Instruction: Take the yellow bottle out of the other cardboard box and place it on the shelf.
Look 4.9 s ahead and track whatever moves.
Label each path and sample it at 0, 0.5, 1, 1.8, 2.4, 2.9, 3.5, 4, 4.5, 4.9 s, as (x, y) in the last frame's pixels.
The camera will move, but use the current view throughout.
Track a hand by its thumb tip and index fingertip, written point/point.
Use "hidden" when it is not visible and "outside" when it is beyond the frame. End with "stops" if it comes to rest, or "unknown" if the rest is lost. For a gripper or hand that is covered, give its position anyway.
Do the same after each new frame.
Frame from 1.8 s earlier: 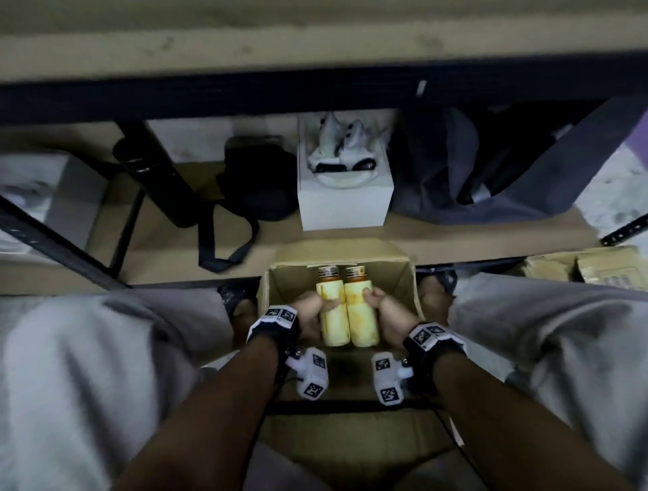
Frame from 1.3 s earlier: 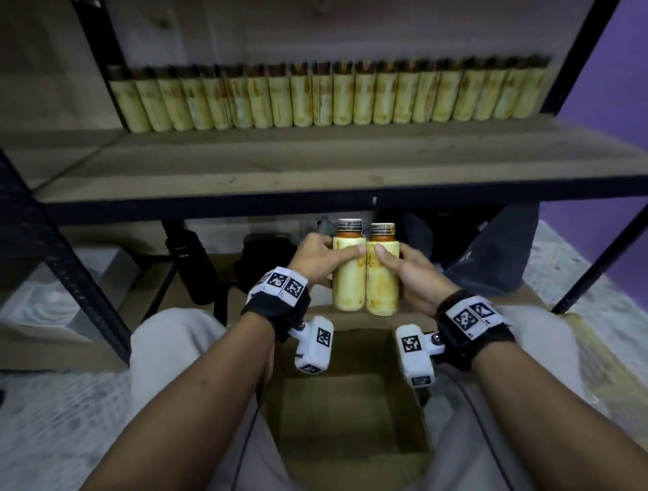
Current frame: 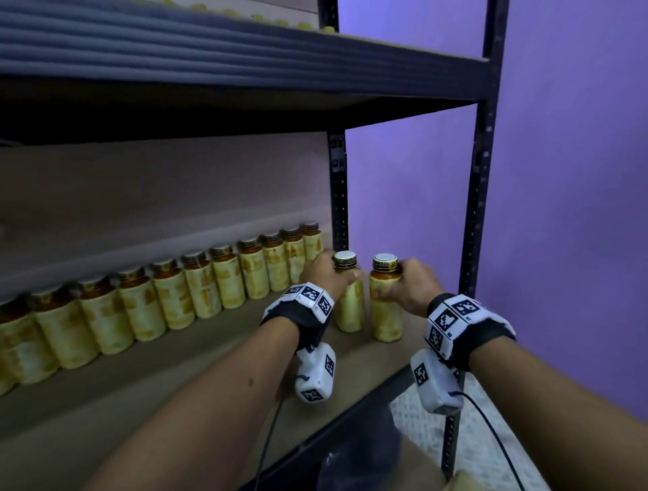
yellow bottle with metal cap: (348, 295) (341, 250) (328, 244) (291, 277) hidden hidden hidden hidden hidden hidden
yellow bottle with metal cap: (386, 300) (361, 261) (343, 249) (342, 252) (342, 252) hidden hidden hidden hidden hidden
left hand: (361, 271)/(344, 262) (348, 235)/(327, 228) (327, 230)/(316, 222) (107, 398)/(109, 394) outside unknown
right hand: (370, 292)/(386, 280) (351, 253)/(368, 246) (333, 242)/(349, 237) (179, 389)/(196, 366) outside outside outside outside outside outside

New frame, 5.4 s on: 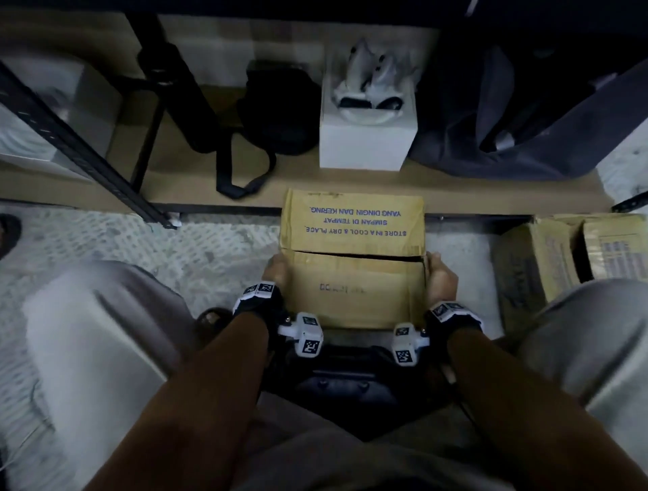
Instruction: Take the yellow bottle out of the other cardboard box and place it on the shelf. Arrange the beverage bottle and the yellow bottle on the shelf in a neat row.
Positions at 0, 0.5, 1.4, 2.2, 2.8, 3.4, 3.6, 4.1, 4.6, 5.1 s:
cardboard box with blue print: (352, 261) (360, 201) hidden hidden hidden hidden hidden hidden hidden hidden
left hand: (280, 257)/(282, 267) (260, 234)/(272, 225) unknown
right hand: (432, 254)/(420, 259) (424, 225)/(416, 238) unknown

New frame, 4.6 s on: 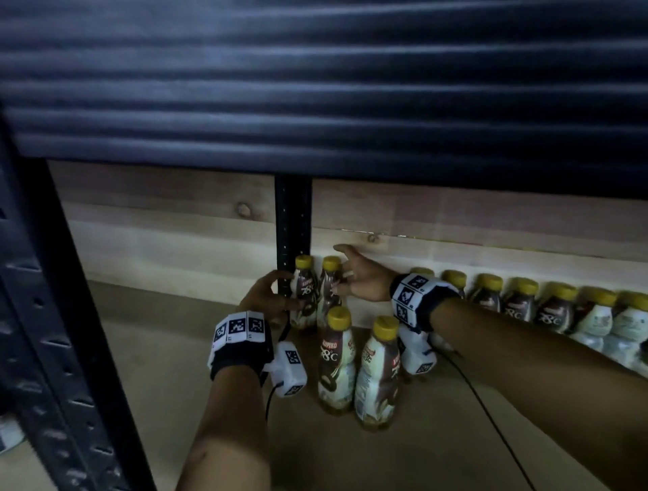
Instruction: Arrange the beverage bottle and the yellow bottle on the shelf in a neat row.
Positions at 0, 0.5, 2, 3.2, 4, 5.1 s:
yellow-capped coffee bottle: (303, 294) (305, 293) (315, 290) stops
yellow-capped coffee bottle: (330, 289) (351, 290) (367, 284) stops
yellow-capped coffee bottle: (336, 360) (336, 360) (307, 332) (301, 324) stops
yellow-capped coffee bottle: (378, 374) (378, 374) (338, 342) (362, 339) (370, 328) (370, 328)
yellow-capped coffee bottle: (421, 303) (421, 303) (421, 303) (421, 303) (427, 312) (272, 362)
yellow-capped coffee bottle: (421, 275) (421, 275) (421, 275) (421, 275) (454, 328) (317, 374)
left hand: (301, 305)/(293, 279) (309, 305)/(297, 304) (320, 323)/(312, 317) (302, 293)/(281, 278) (436, 303)/(414, 287) (273, 347)/(274, 332)
right hand: (332, 291)/(332, 249) (345, 281)/(355, 270) (326, 359)/(329, 325) (355, 317)/(371, 293) (450, 323)/(453, 311) (300, 353)/(302, 333)

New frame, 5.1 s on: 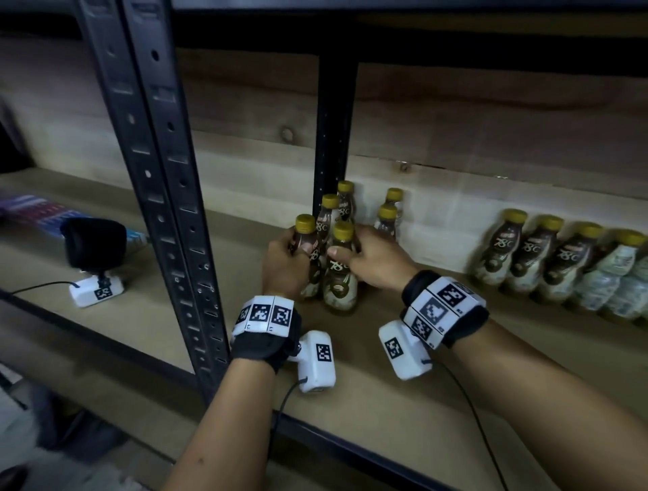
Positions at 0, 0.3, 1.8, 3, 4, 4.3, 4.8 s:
yellow-capped coffee bottle: (341, 267) (358, 278) stops
yellow-capped coffee bottle: (500, 249) (500, 249) (500, 249) (431, 218) (433, 224) stops
yellow-capped coffee bottle: (533, 255) (533, 255) (533, 255) (479, 246) (488, 232) stops
yellow-capped coffee bottle: (567, 263) (567, 263) (567, 263) (567, 263) (567, 263) (580, 263) (495, 279)
yellow-capped coffee bottle: (605, 271) (605, 271) (605, 271) (605, 271) (605, 271) (616, 280) (542, 294)
left hand: (307, 243)/(309, 233) (310, 240)/(305, 236) (506, 219)/(495, 206) (433, 228)/(430, 210) (568, 234)/(571, 221) (593, 258)/(585, 238) (502, 259)/(505, 258)
right hand: (329, 247)/(332, 236) (345, 256)/(353, 250) (542, 225)/(559, 205) (478, 230)/(490, 227) (615, 255)/(631, 219) (609, 287)/(625, 265) (535, 272)/(543, 277)

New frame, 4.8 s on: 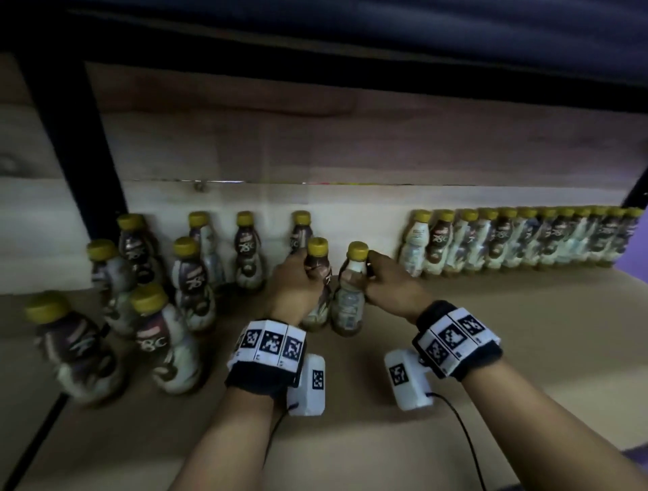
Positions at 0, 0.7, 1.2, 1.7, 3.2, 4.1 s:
yellow-capped coffee bottle: (316, 283) (251, 270) (251, 275) (252, 266) stops
yellow-capped coffee bottle: (350, 290) (305, 278) (318, 279) (307, 265) stops
yellow-capped coffee bottle: (414, 244) (414, 244) (414, 244) (414, 244) (261, 326) (241, 330)
yellow-capped coffee bottle: (437, 243) (437, 243) (437, 243) (437, 243) (317, 325) (312, 323)
left hand: (316, 264)/(319, 261) (256, 276)/(247, 258) (256, 261)/(226, 250) (412, 211)/(403, 198) (267, 307)/(247, 308) (246, 314)/(235, 301)
right hand: (342, 269)/(351, 269) (292, 264)/(301, 256) (317, 265)/(316, 246) (444, 215)/(443, 200) (305, 303)/(316, 284) (299, 300)/(308, 284)

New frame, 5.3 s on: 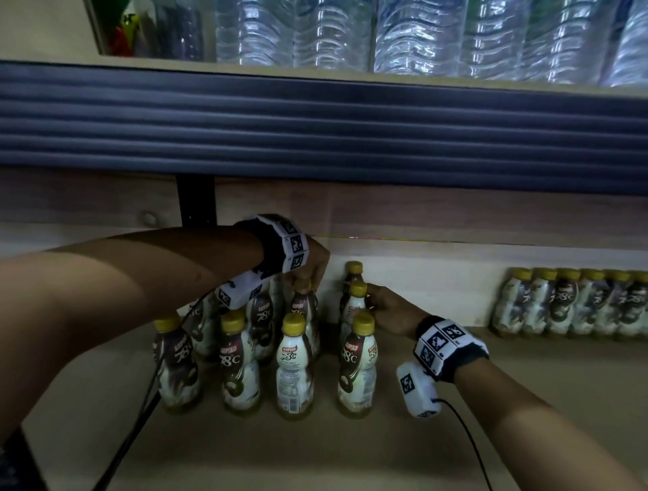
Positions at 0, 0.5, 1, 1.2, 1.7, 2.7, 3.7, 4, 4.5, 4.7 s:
yellow-capped coffee bottle: (357, 364) (357, 364) (357, 364) (357, 364) (359, 363) (343, 361) stops
yellow-capped coffee bottle: (511, 302) (511, 302) (511, 302) (511, 302) (511, 302) (511, 302) (420, 305) (390, 295) (390, 289) (388, 286)
yellow-capped coffee bottle: (538, 302) (538, 302) (538, 302) (538, 302) (538, 302) (538, 302) (451, 307) (428, 302) (423, 299) (424, 298)
left hand: (306, 290)/(311, 287) (309, 288)/(311, 290) (326, 272)/(326, 264) (350, 251)/(348, 236) (319, 337)/(309, 321) (518, 287)/(496, 275) (431, 291)/(420, 286) (398, 286)/(389, 282) (398, 282)/(388, 283) (399, 282)/(381, 278)
right hand: (361, 314)/(349, 302) (354, 311)/(348, 298) (359, 292)/(366, 276) (381, 277)/(384, 273) (353, 372)/(347, 340) (542, 275)/(551, 258) (451, 293)/(453, 287) (426, 287)/(431, 278) (422, 283)/(430, 273) (420, 283)/(430, 266)

